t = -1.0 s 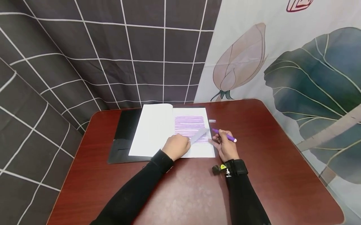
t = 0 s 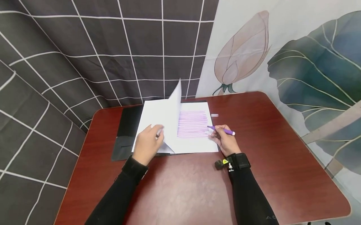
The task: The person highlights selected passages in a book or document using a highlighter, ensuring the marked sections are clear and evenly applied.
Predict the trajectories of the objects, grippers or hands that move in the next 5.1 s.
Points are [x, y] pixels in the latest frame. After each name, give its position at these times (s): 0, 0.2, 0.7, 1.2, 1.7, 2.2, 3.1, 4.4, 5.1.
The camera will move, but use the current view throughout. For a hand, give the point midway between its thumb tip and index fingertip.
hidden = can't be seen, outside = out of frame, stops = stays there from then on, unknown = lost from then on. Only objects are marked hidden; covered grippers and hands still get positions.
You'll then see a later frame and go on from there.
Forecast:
purple highlighter: [222, 130] [222, 130] [220, 131] [220, 128] [222, 128] [207, 129] [190, 129] [198, 129] [204, 130]
white sheet with purple lines: [172, 117] [160, 118] [155, 127] [155, 123] stops
left hand: [164, 128] [155, 137] [147, 152] [182, 150] [182, 148] [182, 146] stops
right hand: [219, 128] [219, 128] [217, 129] [217, 128] [219, 126] [203, 129] [188, 132] [196, 132] [202, 132]

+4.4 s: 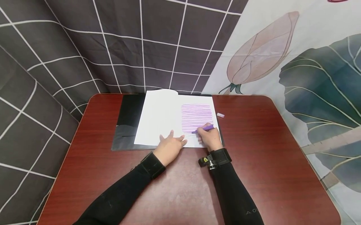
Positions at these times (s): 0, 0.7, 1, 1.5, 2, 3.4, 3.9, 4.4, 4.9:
purple highlighter: [204, 129] [210, 130] [212, 130] [217, 130] [221, 130] [229, 131] [221, 129] [196, 131] [197, 132]
right hand: [202, 132] [207, 132] [210, 132] [214, 132] [219, 132] [225, 132] [217, 129] [194, 133] [194, 134]

